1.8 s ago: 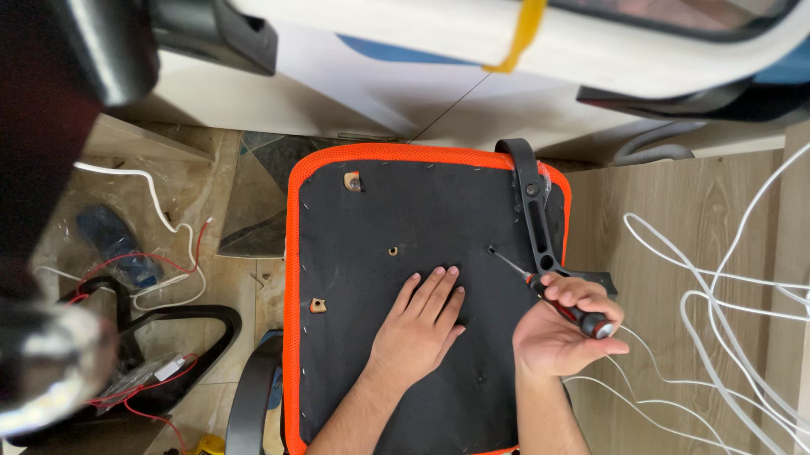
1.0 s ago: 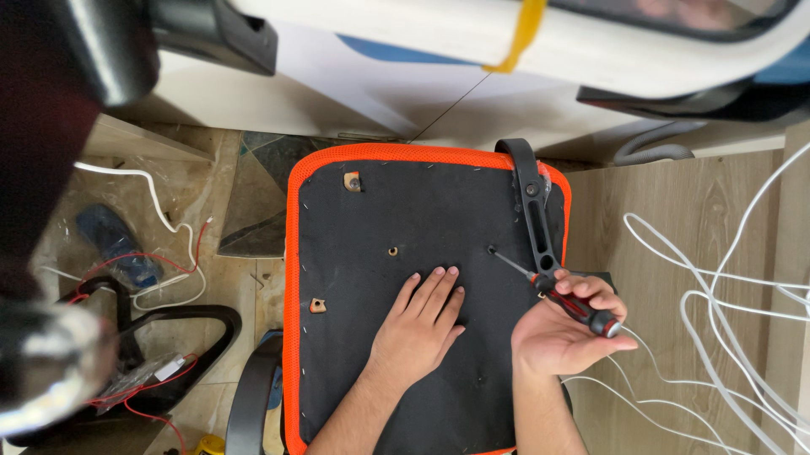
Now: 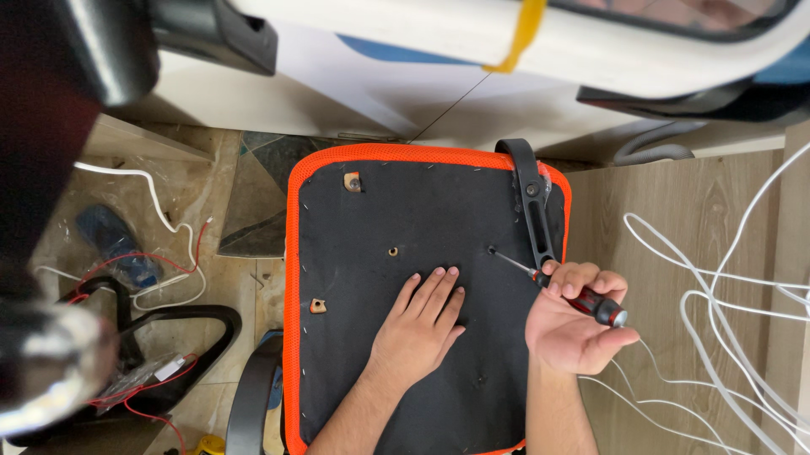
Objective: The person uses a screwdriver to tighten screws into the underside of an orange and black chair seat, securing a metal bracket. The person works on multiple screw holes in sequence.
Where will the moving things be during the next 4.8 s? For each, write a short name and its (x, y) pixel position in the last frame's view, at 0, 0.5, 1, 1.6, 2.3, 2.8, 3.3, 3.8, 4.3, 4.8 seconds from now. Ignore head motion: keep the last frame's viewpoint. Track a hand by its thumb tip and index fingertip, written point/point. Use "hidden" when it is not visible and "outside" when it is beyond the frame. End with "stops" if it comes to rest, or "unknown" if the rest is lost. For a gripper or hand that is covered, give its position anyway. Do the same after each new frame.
red and black screwdriver: (573, 294) (576, 288) (566, 284) (554, 300) (565, 288) (551, 298) (561, 294) (565, 286) stops
left hand: (465, 329)/(459, 291) (459, 321)/(450, 299) (458, 316)/(448, 291) (430, 294)/(403, 267) (443, 307)/(409, 270) (436, 298)/(408, 268) (431, 295)/(406, 267) (427, 295)/(405, 269) stops
right hand: (644, 337)/(591, 295) (658, 321)/(589, 301) (642, 310)/(577, 283) (609, 352)/(558, 294) (620, 323)/(576, 285) (602, 346)/(561, 289) (625, 342)/(580, 284) (633, 319)/(583, 284) (643, 320)/(598, 284) (641, 313)/(591, 290)

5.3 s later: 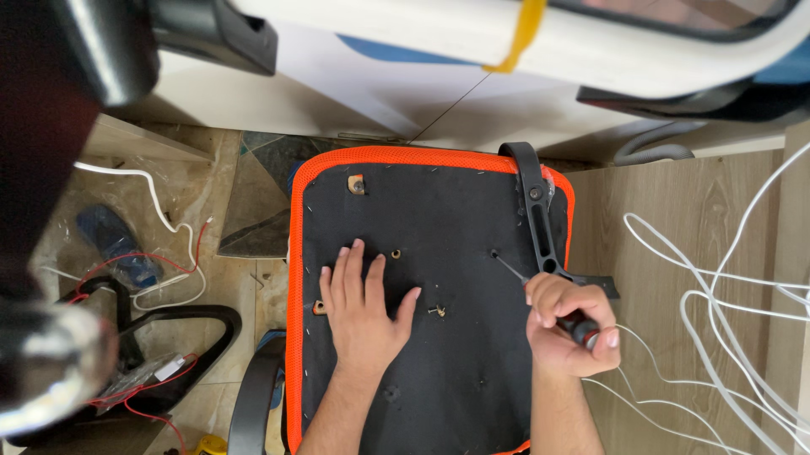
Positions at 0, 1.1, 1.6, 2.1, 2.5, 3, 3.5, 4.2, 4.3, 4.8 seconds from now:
red and black screwdriver: (558, 311) (552, 312) (555, 297) (561, 298) (564, 300) (556, 308) (556, 308) (562, 295) stops
left hand: (414, 288)/(378, 257) (421, 291)/(393, 254) stops
right hand: (614, 330)/(562, 312) (631, 332)/(564, 319) (614, 333)/(565, 301) (609, 339)/(573, 300) (607, 342)/(585, 301) (587, 355)/(572, 306) (599, 360)/(574, 306) (608, 340)/(573, 292) (614, 337)/(582, 284) (545, 298)/(576, 269)

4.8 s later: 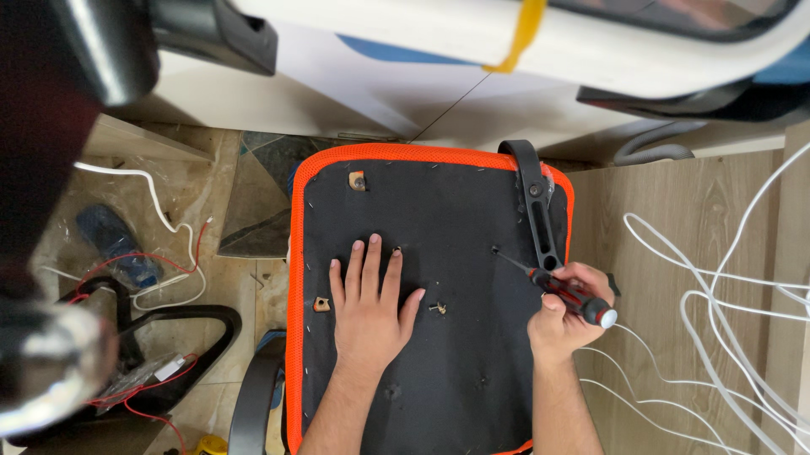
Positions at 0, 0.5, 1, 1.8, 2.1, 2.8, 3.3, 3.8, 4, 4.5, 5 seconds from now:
red and black screwdriver: (566, 292) (559, 288) (547, 303) (569, 284) (544, 301) (567, 286) (543, 297) (576, 272) (568, 270) (562, 269) (551, 262)
left hand: (421, 290)/(395, 254) (421, 291)/(395, 254) (421, 291)/(396, 254) (420, 291)/(395, 256) (419, 292)/(395, 256) (420, 291)/(395, 256) (419, 292)/(395, 257) (420, 294)/(397, 259) (442, 306)/(432, 276) (518, 295)/(519, 262) (483, 288)/(491, 257)
right hand: (547, 297)/(578, 268) (529, 277)/(543, 257) (507, 267)/(515, 265) (515, 258)/(516, 245) (502, 260)/(507, 256) (511, 258)/(511, 245) (499, 259)/(507, 257) (512, 255)/(510, 244) (511, 255)/(506, 244) (508, 257)/(498, 244) (507, 253)/(497, 245)

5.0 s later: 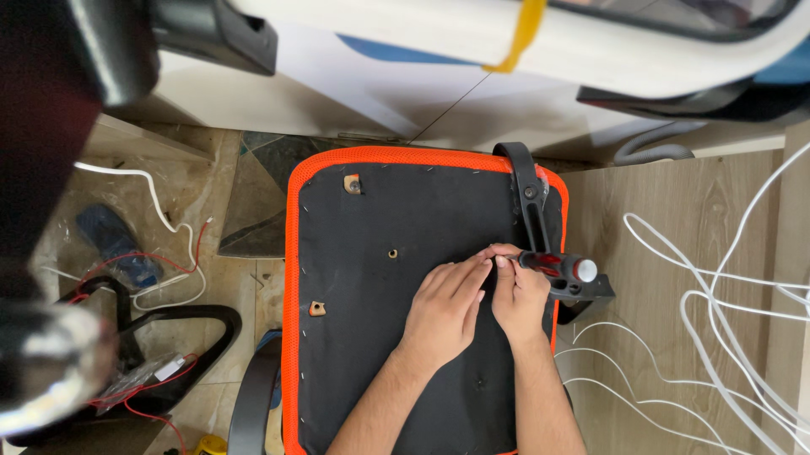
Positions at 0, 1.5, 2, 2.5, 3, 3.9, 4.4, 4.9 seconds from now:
red and black screwdriver: (549, 264) (536, 218) (567, 203) (544, 209) (515, 209) (519, 219) (533, 245) (522, 240)
orange and black chair seat with armrest bracket: (424, 306) (424, 303) (421, 305) (416, 304) (408, 310) (412, 300) stops
left hand: (480, 290)/(487, 260) (508, 241)/(513, 228) (518, 231)/(520, 220) (505, 239)/(509, 226) (491, 246)/(495, 234) (492, 239)/(492, 231) (494, 253)/(503, 238) (497, 250)/(502, 238)
right hand: (505, 256)/(495, 247) (505, 239)/(500, 230) (510, 227)/(505, 224) (496, 236)/(496, 229) (485, 242)/(486, 237) (483, 234)/(486, 225) (488, 244)/(487, 243) (486, 244)/(486, 242)

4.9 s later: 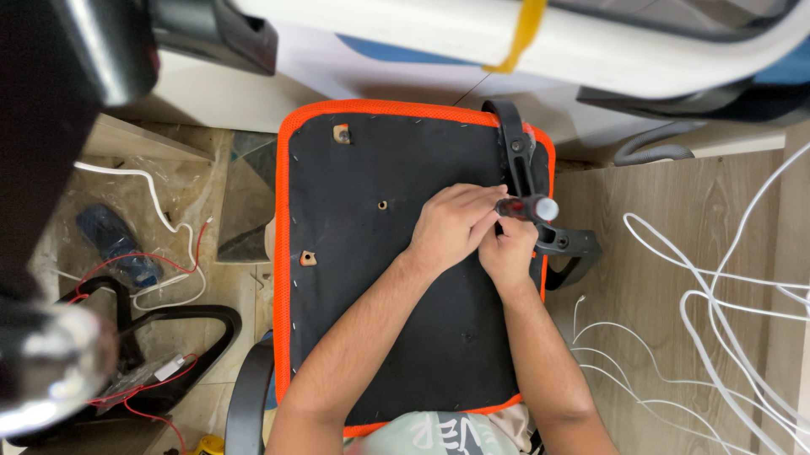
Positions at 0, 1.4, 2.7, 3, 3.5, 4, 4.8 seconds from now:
red and black screwdriver: (521, 207) (539, 222) (533, 194) (539, 202) (530, 207) (538, 207) (536, 200)
left hand: (496, 210)/(500, 198) (495, 212)/(497, 205) (479, 210)/(480, 210) (488, 208)/(488, 201) (481, 212)/(475, 218) (490, 214)/(487, 217) (494, 210)/(489, 207)
right hand: (486, 213)/(485, 211) (520, 246)/(547, 205) (507, 209)/(504, 185) (560, 218)/(550, 182) (513, 218)/(502, 193) (520, 221)/(508, 194) (511, 206)/(529, 186)

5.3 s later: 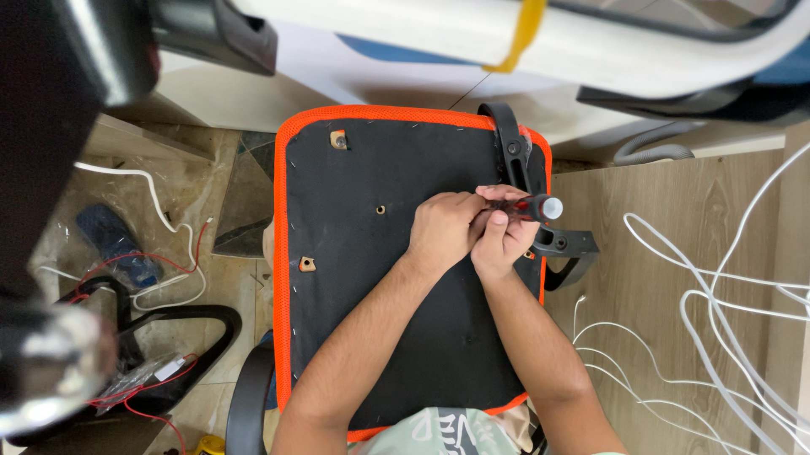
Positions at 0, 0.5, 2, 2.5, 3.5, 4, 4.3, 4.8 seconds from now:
red and black screwdriver: (521, 209) (535, 209) (531, 218) (535, 219) (538, 216) (536, 206) (529, 201) (534, 218)
left hand: (489, 211)/(482, 210) (492, 213)/(488, 207) (488, 215)/(483, 216) (490, 213)/(485, 216) (491, 213)/(489, 209) (488, 213)/(487, 212) (487, 212)/(489, 207) (479, 226)/(487, 210)
right hand: (498, 211)/(508, 195) (521, 222)/(518, 192) (527, 231)/(512, 204) (531, 232)/(516, 205) (520, 230)/(516, 201) (521, 220)/(520, 194) (524, 219)/(514, 193) (514, 229)/(511, 200)

